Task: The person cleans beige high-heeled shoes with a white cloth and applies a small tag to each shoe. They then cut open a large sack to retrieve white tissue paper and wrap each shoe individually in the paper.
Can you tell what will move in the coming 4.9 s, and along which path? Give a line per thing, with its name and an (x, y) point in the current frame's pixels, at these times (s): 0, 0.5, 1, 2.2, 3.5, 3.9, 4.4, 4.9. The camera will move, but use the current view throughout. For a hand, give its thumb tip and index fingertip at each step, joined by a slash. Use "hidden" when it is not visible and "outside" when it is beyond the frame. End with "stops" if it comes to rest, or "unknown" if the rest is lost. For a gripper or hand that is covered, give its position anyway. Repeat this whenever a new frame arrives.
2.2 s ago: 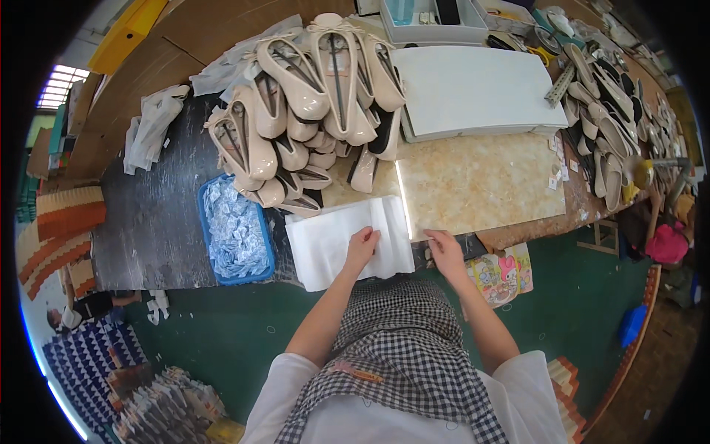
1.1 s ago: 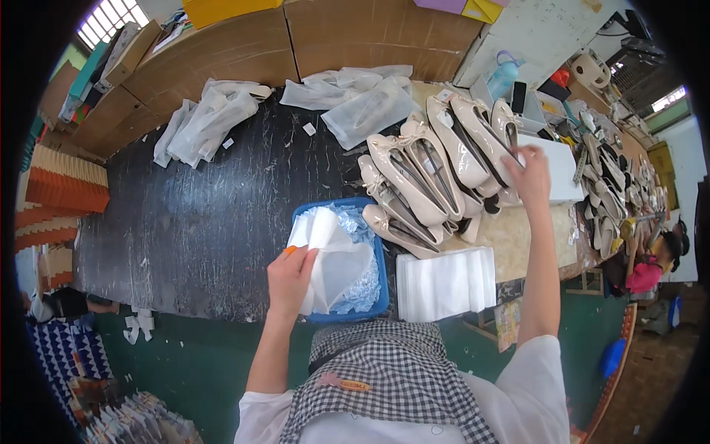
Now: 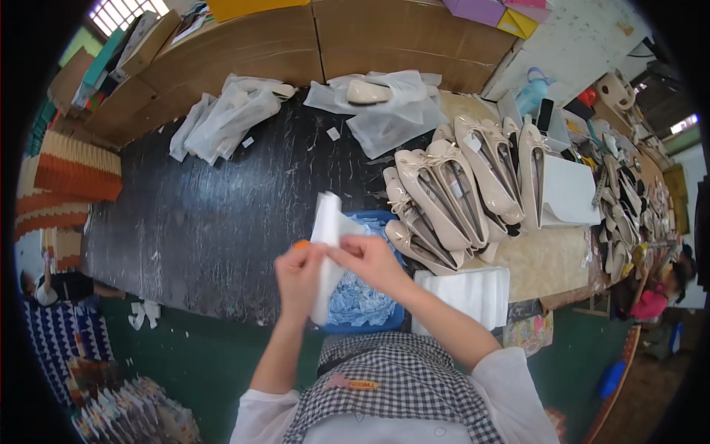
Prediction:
bunch of white tissue bags: (327, 253) (361, 254) (356, 212) (349, 238) (317, 224) (384, 297) (413, 315) (368, 258)
beige shoe with bow: (488, 169) (489, 161) (394, 158) (393, 109) hidden hidden hidden hidden
beige shoe with bow: (428, 200) (428, 200) (428, 200) (428, 200) (393, 194) (410, 256) (408, 240) (414, 122)
white tissue bag: hidden hidden (393, 152) (396, 109) hidden hidden hidden hidden
white tissue bag: hidden hidden hidden hidden (344, 138) (373, 192) (367, 214) (422, 114)
left hand: (319, 244)/(323, 248) (360, 242)/(358, 238) (363, 268)/(363, 268) (343, 265)/(344, 262) (379, 258)/(384, 242) (393, 286)/(397, 277) (411, 292)/(415, 282) (318, 249)/(321, 249)
right hand: (345, 243)/(343, 231) (498, 198)/(504, 187) (394, 230)/(388, 213) (366, 268)/(361, 262) (422, 266)/(426, 241) (452, 311)/(423, 289) (437, 308)/(434, 284) (418, 178)/(427, 154)

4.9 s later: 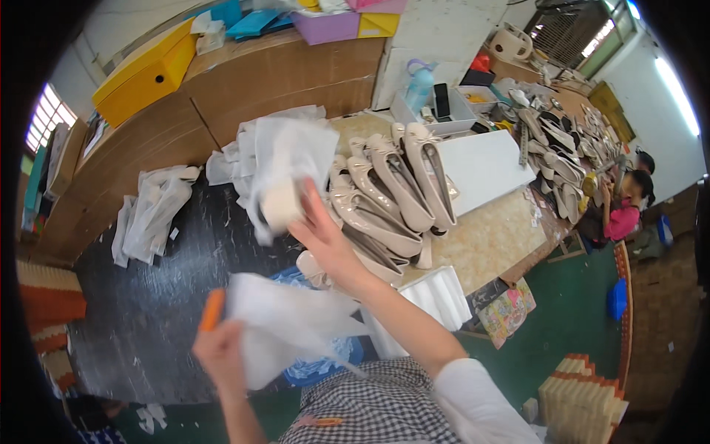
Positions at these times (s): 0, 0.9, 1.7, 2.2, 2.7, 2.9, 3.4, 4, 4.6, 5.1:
bunch of white tissue bags: (286, 322) (272, 295) (288, 313) (300, 303) (286, 336) (284, 326) (228, 360) (260, 364) (265, 346) (236, 366)
beige shoe with bow: (285, 178) (267, 143) hidden hidden hidden hidden hidden hidden hidden hidden
beige shoe with bow: (399, 183) (392, 214) (265, 143) hidden hidden hidden hidden hidden hidden hidden
beige shoe with bow: (428, 175) (428, 175) (396, 181) (303, 287) (265, 128) stops
beige shoe with bow: hidden hidden (343, 224) (343, 224) (343, 224) (355, 225) (227, 308) (176, 233) stops
beige shoe with bow: hidden (330, 279) (330, 279) (330, 279) (330, 279) (330, 279) (330, 279) (327, 282) (280, 345) (156, 225)
white tissue bag: (291, 166) (268, 148) hidden hidden hidden hidden hidden hidden hidden hidden
white tissue bag: hidden hidden (311, 322) (304, 289) (273, 124) stops
white tissue bag: hidden hidden hidden hidden hidden (319, 327) (215, 281) (197, 195) stops
left hand: (241, 330)/(242, 329) (282, 287)/(279, 283) (263, 316)/(262, 313) (336, 339)/(332, 336) (262, 334)/(262, 330) (286, 320)/(283, 316) (248, 380)/(252, 392) (237, 367)/(240, 367) (285, 372)/(284, 376) (224, 361)/(231, 368)
right hand: (294, 237)/(303, 206) (448, 259)/(441, 231) (412, 216)/(415, 197) (343, 321)/(331, 299) (379, 259)/(376, 245) (395, 253)/(390, 230) (255, 331)/(245, 309) (348, 316)/(345, 308) (294, 363)/(285, 338) (353, 290)/(353, 278)

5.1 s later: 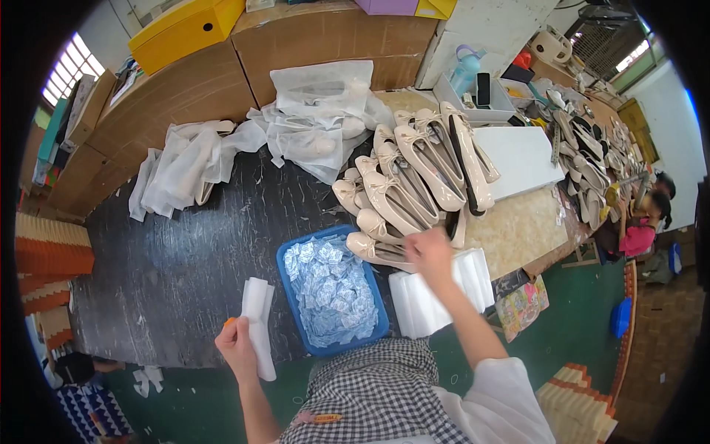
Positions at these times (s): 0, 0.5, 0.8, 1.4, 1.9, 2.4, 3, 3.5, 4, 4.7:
bunch of white tissue bags: (259, 324) (326, 300) (327, 297) (256, 319) (303, 303) (332, 286) (330, 236) (351, 266) (341, 270) (349, 241)
beige shoe with bow: (394, 202) (394, 202) (401, 213) (202, 190) (212, 139) (212, 139) hidden hidden hidden hidden
beige shoe with bow: (429, 166) (429, 166) (429, 166) (429, 166) (429, 166) (428, 164) (355, 169) (355, 131) stops
beige shoe with bow: (467, 158) (467, 158) (467, 158) (467, 158) (467, 158) (467, 158) (467, 158) (468, 157) (411, 296) (401, 270)
white tissue bag: hidden (348, 299) (348, 301) (200, 198) (216, 139) (216, 139) hidden hidden hidden hidden
white tissue bag: hidden hidden hidden hidden hidden (353, 293) (353, 165) (352, 137) stops
white tissue bag: hidden hidden hidden hidden hidden hidden hidden (366, 277) (350, 273) (352, 237)
left hand: (246, 317)/(251, 326) (307, 301)/(311, 308) (321, 292)/(318, 290) (240, 325)/(250, 343) (319, 302)/(322, 307) (326, 283)/(324, 280) (346, 278)/(347, 281) (338, 265)/(336, 265) (383, 280)/(381, 279) (389, 276)/(386, 264)
right hand: (393, 257)/(395, 245) (382, 291)/(381, 284) (409, 255)/(414, 241) (257, 297)/(248, 280) (368, 285)/(366, 280) (445, 198)/(450, 180) (365, 248)/(356, 231) (478, 197)/(484, 185) (439, 287)/(430, 283) (439, 276)/(430, 271)

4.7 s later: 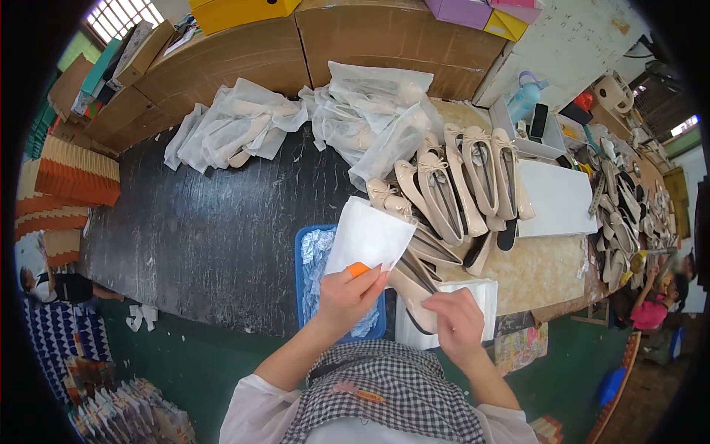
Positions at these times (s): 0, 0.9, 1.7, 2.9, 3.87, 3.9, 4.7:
bunch of white tissue bags: (366, 244) (333, 264) (277, 285) (310, 305) (309, 299) (307, 301) (340, 266)
beige shoe with bow: (408, 286) (379, 116) hidden hidden hidden hidden hidden
beige shoe with bow: (439, 198) (443, 195) (354, 170) stops
beige shoe with bow: (405, 261) (405, 261) (405, 261) (405, 261) (393, 251) (396, 254) (386, 113)
white tissue bag: (372, 239) (381, 119) hidden hidden hidden hidden hidden
white tissue bag: hidden (364, 281) (353, 172) stops
white tissue bag: hidden hidden hidden (346, 298) (343, 296) (341, 297) (385, 113)
left hand: (396, 288)/(395, 276) (341, 264)/(340, 261) (284, 300)/(287, 308) (299, 306)/(307, 307) (341, 294)/(337, 296) (340, 292)/(336, 293) (327, 239)/(335, 245)
right hand: (443, 302)/(436, 295) (448, 237)/(458, 218) (318, 304)/(316, 297) (362, 301)/(364, 296) (421, 276)/(420, 264) (427, 280)/(425, 269) (357, 271)/(360, 263)

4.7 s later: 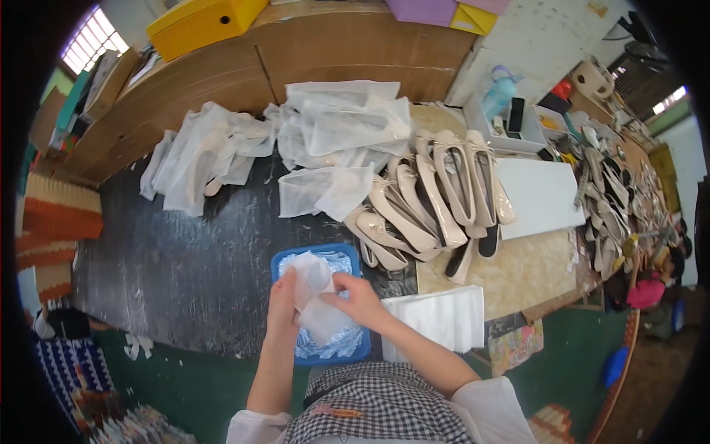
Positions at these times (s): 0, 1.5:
bunch of white tissue bags: (314, 294) (236, 328)
beige shoe with bow: (390, 233) (335, 363)
left hand: (297, 269)/(306, 274) (200, 308)/(198, 304)
right hand: (331, 297)/(335, 289) (377, 384)/(358, 364)

